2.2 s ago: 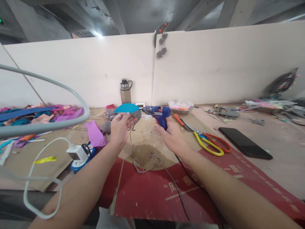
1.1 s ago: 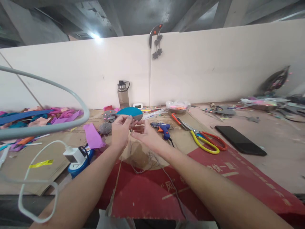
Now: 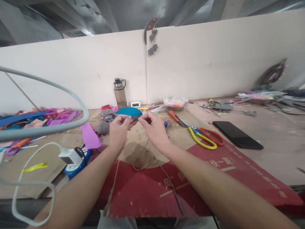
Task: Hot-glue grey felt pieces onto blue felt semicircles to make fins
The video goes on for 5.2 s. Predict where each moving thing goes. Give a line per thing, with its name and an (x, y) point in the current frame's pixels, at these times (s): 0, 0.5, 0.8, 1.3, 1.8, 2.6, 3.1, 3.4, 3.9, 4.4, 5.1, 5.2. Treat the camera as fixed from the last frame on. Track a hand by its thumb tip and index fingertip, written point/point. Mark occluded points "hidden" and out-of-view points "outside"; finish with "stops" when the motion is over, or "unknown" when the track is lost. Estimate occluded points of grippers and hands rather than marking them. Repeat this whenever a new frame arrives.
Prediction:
blue and grey felt piece: (129, 113) (131, 114) (132, 114) (137, 115) stops
left hand: (132, 116)/(131, 118) (135, 117)/(133, 120) (134, 117)/(131, 121) (137, 118)/(137, 121) (141, 121)/(139, 122) (136, 119)/(134, 120) (136, 119)/(134, 120) (139, 121)/(136, 120) (138, 120)/(135, 121) (137, 121)/(137, 119) stops
right hand: (141, 118)/(141, 122) (144, 115)/(145, 119) (146, 116)/(146, 119) (148, 113)/(148, 116) (148, 113)/(149, 117) (149, 117)/(148, 118) (149, 117)/(146, 117) (150, 116)/(150, 120) (147, 118)/(149, 121) (146, 119)/(147, 120) stops

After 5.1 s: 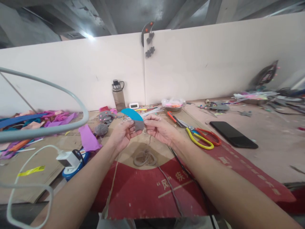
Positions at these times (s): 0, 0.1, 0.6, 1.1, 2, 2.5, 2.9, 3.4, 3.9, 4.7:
blue and grey felt piece: (134, 116) (134, 116) (136, 117) (139, 117) (144, 116) (144, 117) (121, 107) (113, 104) (124, 108) (130, 110)
blue hot glue gun: hidden hidden hidden hidden hidden hidden hidden (156, 127) (153, 121) (146, 111)
grey cord: (145, 158) (145, 158) (145, 159) (145, 158) (145, 158) (145, 158) (153, 152) (152, 159) stops
left hand: (135, 121)/(135, 120) (135, 121)/(135, 120) (136, 121)/(137, 121) (140, 123)/(140, 121) (142, 125)/(143, 121) (137, 121)/(138, 123) (115, 112)/(116, 114) (107, 111)/(107, 113) (117, 113)/(117, 115) (125, 115)/(124, 117)
right hand: (144, 122)/(148, 122) (143, 123)/(146, 122) (143, 123)/(144, 122) (142, 123)/(145, 123) (141, 122)/(143, 124) (140, 123)/(141, 125) (140, 125)/(139, 129) (153, 117)/(155, 129) unknown

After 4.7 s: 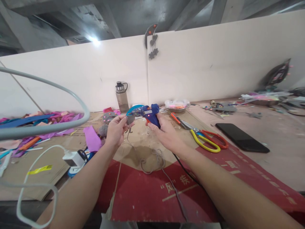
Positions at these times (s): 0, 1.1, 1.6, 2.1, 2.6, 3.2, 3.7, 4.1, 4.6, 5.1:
blue and grey felt piece: (133, 111) (134, 111) (134, 111) (134, 110) (134, 109) (133, 109) (132, 109) (136, 112) (145, 113) (143, 113)
blue hot glue gun: (150, 113) (148, 114) (149, 114) (150, 114) (152, 113) (153, 112) (155, 112) (157, 129) (165, 128) hidden
left hand: (129, 116)/(128, 118) (130, 117)/(130, 118) (130, 116)/(129, 118) (129, 116)/(129, 118) (128, 116)/(128, 117) (127, 116)/(127, 117) (126, 115)/(124, 117) (130, 118)/(131, 117) (137, 121)/(139, 118) (137, 121)/(137, 117)
right hand: (150, 122)/(148, 113) (150, 125)/(147, 118) (151, 124)/(148, 117) (151, 123)/(149, 113) (152, 123)/(151, 111) (154, 122)/(151, 110) (155, 122)/(155, 114) (158, 124)/(160, 124) (141, 125)/(140, 122) (141, 126)/(137, 122)

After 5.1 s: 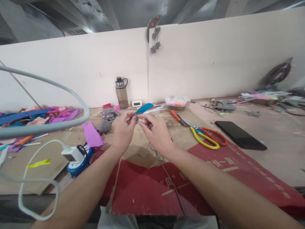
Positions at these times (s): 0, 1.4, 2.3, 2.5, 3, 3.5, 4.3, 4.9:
blue and grey felt piece: (144, 109) (147, 111) (147, 111) (147, 111) (149, 110) (147, 111) (148, 112) (139, 115)
left hand: (138, 117)/(138, 113) (137, 115)/(136, 116) (138, 116)/(139, 115) (137, 117)/(141, 116) (139, 116)/(139, 115) (140, 117)/(140, 118) (143, 119)/(144, 118) (144, 117)/(149, 120)
right hand: (142, 122)/(137, 118) (148, 115)/(148, 119) (150, 115)/(149, 120) (148, 116)/(149, 120) (150, 114)/(154, 118) (147, 117)/(151, 121) (149, 118)/(149, 122) (147, 120)/(145, 121)

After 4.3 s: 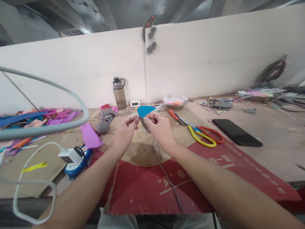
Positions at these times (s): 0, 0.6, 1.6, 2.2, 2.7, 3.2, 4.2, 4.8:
blue and grey felt piece: (145, 112) (136, 115) (137, 116) (122, 111) (117, 109) (118, 109) (122, 110) (123, 111)
blue hot glue gun: hidden hidden hidden (158, 125) (158, 126) (161, 114) (148, 113) (148, 113)
left hand: (140, 119)/(141, 118) (140, 117)/(146, 120) (143, 120)/(146, 123) (126, 112)/(126, 114) (118, 110)/(119, 111) (118, 111)/(119, 112) (125, 113)/(126, 115) (126, 113)/(127, 115)
right hand: (145, 118)/(146, 122) (144, 120)/(142, 121) (146, 118)/(147, 121) (135, 134)/(136, 141) (157, 129)/(164, 131) (158, 122)/(158, 122) (144, 122)/(144, 122) (144, 123)/(143, 122)

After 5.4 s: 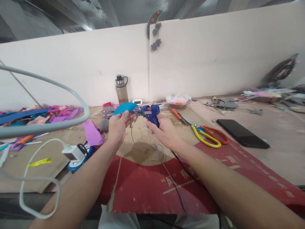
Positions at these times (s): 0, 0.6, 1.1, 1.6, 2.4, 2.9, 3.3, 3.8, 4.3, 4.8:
blue and grey felt piece: (126, 109) (126, 109) (126, 109) (127, 109) (127, 108) (126, 109) (126, 108) (127, 108) (127, 108) (132, 111)
blue hot glue gun: (151, 112) (151, 112) (154, 110) (157, 108) (159, 107) (164, 104) (159, 106) (161, 106) (169, 123) (169, 123)
left hand: (130, 110)/(130, 113) (129, 110)/(130, 113) (130, 110)/(130, 112) (129, 110)/(130, 112) (129, 110)/(129, 113) (128, 110)/(128, 113) (129, 110)/(129, 112) (129, 110)/(129, 112) (130, 110)/(131, 113) (135, 113)/(137, 115)
right hand: (147, 121)/(147, 121) (148, 121)/(147, 120) (150, 119)/(149, 118) (152, 117)/(151, 116) (154, 116)/(155, 118) (158, 111)/(158, 112) (155, 115)/(155, 116) (156, 113)/(156, 114) unknown

